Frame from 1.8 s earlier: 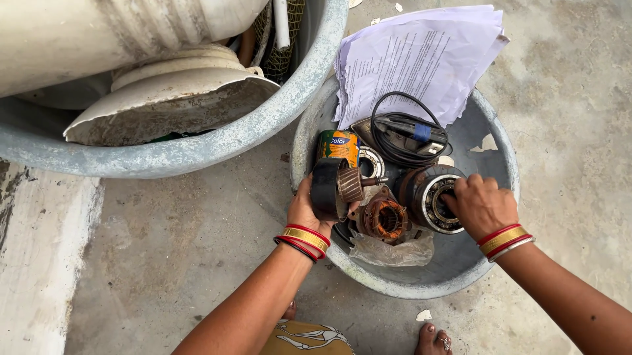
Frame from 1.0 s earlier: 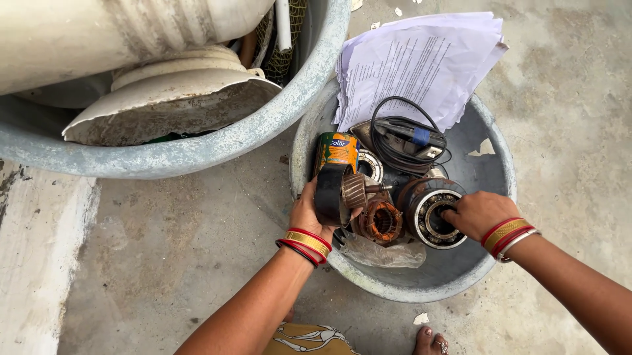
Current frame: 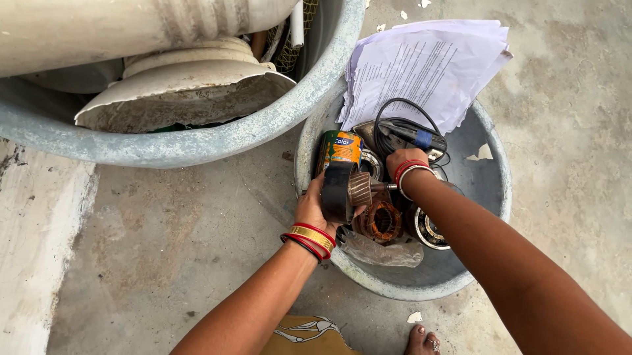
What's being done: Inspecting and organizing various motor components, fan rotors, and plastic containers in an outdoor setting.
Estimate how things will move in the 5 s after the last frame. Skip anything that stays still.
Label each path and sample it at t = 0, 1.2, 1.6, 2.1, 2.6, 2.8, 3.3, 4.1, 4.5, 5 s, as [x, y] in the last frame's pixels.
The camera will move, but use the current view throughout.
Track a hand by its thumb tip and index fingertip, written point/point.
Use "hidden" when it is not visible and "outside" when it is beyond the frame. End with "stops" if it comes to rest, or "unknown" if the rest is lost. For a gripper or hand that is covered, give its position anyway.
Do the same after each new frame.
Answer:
fan rotor with black round housing: [347, 191] [350, 188] [350, 186] [423, 183] [424, 218] [433, 211] [436, 209] stops
left hand: [323, 171]/[342, 170] [324, 169]/[342, 170] [327, 168]/[342, 171] [408, 154]/[416, 159] [395, 195]/[412, 200] [402, 188]/[418, 195] [402, 187]/[411, 190] [402, 180]/[403, 184] [401, 182]/[401, 181] [396, 181]/[398, 182]
right hand: [398, 169]/[399, 171] [390, 175]/[394, 172] [424, 167]/[419, 171] [500, 190]/[493, 203] [500, 227]/[489, 218] [503, 229]/[496, 218] [508, 223]/[501, 214] [507, 218]/[490, 211] [500, 222]/[492, 211] [511, 225]/[514, 210]

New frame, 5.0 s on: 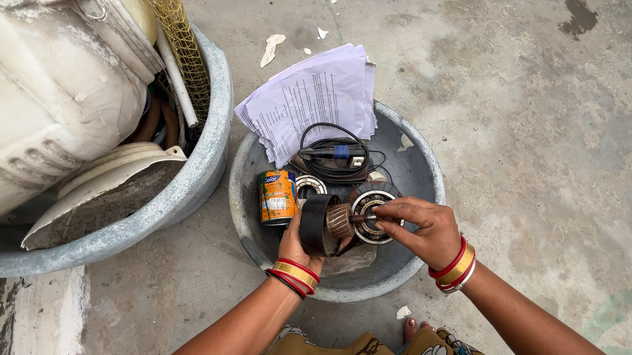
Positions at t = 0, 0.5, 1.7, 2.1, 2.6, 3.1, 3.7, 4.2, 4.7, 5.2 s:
fan rotor with black round housing: [328, 224] [324, 222] [327, 225] [327, 223] [324, 225] [325, 227] [325, 225] [328, 228] [326, 241] [320, 251]
left hand: [298, 211]/[309, 209] [294, 211]/[304, 208] [300, 207]/[320, 204] [301, 206]/[319, 204] [292, 212]/[304, 206] [300, 210]/[317, 204] [295, 210]/[305, 205] [296, 208]/[313, 194] [298, 224]/[313, 213] [294, 235]/[319, 233]
right hand: [380, 225]/[378, 211] [385, 218]/[376, 208] [381, 229]/[378, 215] [384, 228]/[378, 213] [382, 226]/[376, 211] [379, 235]/[376, 219] [375, 235]/[374, 218] [375, 236]/[370, 212] [369, 254]/[362, 232] [361, 258]/[358, 245]

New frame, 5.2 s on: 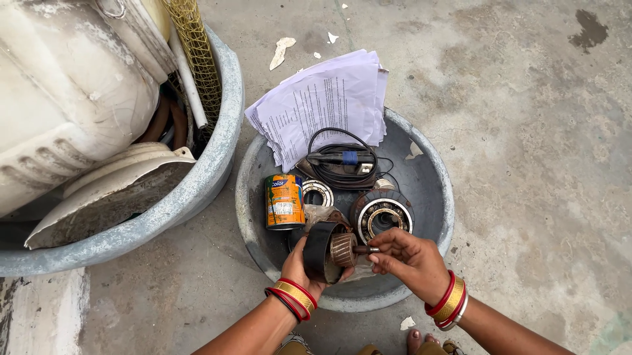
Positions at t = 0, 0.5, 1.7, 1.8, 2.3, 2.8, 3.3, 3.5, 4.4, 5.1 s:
fan rotor with black round housing: [332, 251] [332, 248] [375, 199] [384, 205] [395, 312] [385, 300] [374, 317] [381, 348] [377, 329] [383, 333]
left hand: [306, 234]/[330, 233] [307, 229]/[329, 230] [334, 175]/[366, 179] [331, 183]/[365, 183] [343, 272]/[387, 265] [336, 282]/[366, 269] [314, 290]/[364, 267] [324, 316]/[382, 282] [313, 303]/[365, 275] [315, 308]/[365, 269]
right hand: [374, 260]/[371, 247] [374, 256]/[372, 240] [457, 204]/[445, 195] [499, 216]/[473, 204] [537, 334]/[501, 312] [474, 303]/[461, 307] [487, 345]/[469, 323] outside outside/[484, 320] outside/[482, 330]

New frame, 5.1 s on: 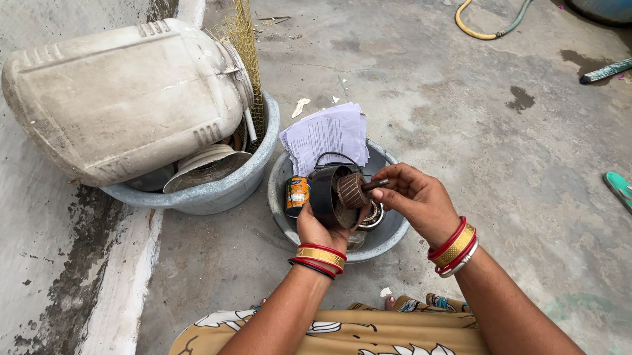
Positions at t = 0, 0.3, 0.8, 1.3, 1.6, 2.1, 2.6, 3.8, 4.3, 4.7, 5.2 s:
fan rotor with black round housing: [340, 195] [339, 197] [337, 194] [339, 193] [334, 190] [359, 191] [366, 187] [347, 198] [361, 198] [381, 184] [373, 193]
left hand: [311, 196]/[335, 180] [312, 196]/[337, 181] [312, 193]/[334, 180] [314, 191]/[332, 178] [307, 192]/[331, 174] [328, 187]/[343, 175] [331, 181]/[344, 161] [321, 198]/[348, 186] [333, 191]/[360, 185] [318, 182]/[327, 185] [349, 195]/[358, 191]
right hand: [377, 194]/[374, 179] [380, 193]/[378, 181] [382, 197]/[379, 174] [387, 198]/[383, 173] [403, 169]/[388, 164] [396, 179]/[386, 178] [401, 177]/[389, 179] [363, 215]/[368, 175] [368, 202]/[363, 171] [394, 172]/[380, 179] [378, 197]/[387, 158]

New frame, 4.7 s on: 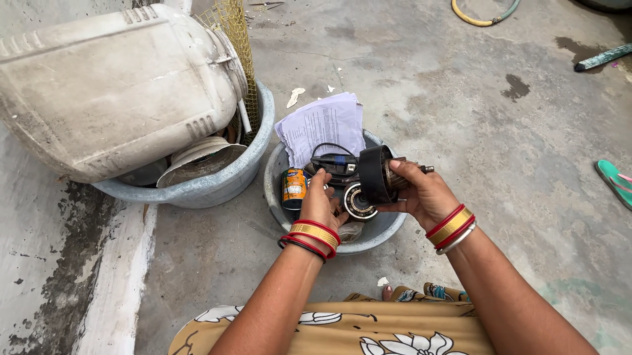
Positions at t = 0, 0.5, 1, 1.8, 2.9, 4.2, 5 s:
fan rotor with black round housing: [382, 175] [373, 183] [381, 187] [369, 178] [365, 178] [397, 158] [330, 180]
left hand: [317, 171]/[325, 175] [349, 185]/[358, 181] [362, 202]/[366, 196] [370, 202]/[378, 199] [370, 201]/[380, 204] [318, 176]/[314, 155] [295, 196]/[296, 179]
right hand: [396, 161]/[381, 169] [379, 188]/[388, 147] [381, 185]/[395, 145] [404, 160]/[387, 156] [396, 158]/[374, 167] [424, 143]/[404, 153] [341, 167]/[348, 180]

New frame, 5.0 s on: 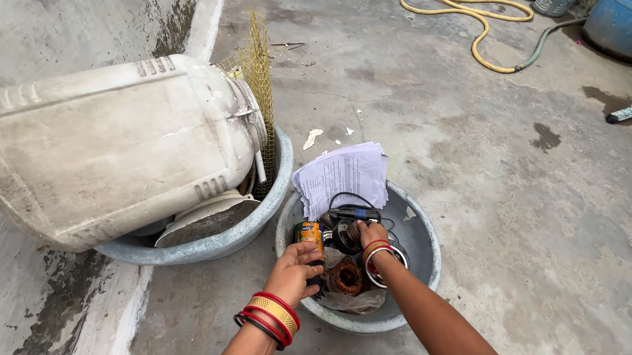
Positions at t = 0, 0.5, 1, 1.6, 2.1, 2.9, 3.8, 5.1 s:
fan rotor with black round housing: [348, 236] [338, 235] [334, 240] [340, 247] [340, 247] [340, 247] [340, 247] hidden
large white plastic jar: [120, 150] [120, 150] [120, 150] [120, 150] [145, 152] outside outside [84, 326]
left hand: [314, 268]/[314, 245] [315, 260]/[316, 244] [314, 259]/[318, 246] [276, 243]/[267, 222] [254, 240]/[249, 221] outside outside [219, 243]/[206, 210]
right hand: [359, 220]/[366, 233] [345, 224]/[352, 233] [347, 238]/[347, 230] [297, 165]/[297, 157] [255, 109]/[258, 113] [35, 334]/[41, 268] outside [240, 130]/[240, 129]

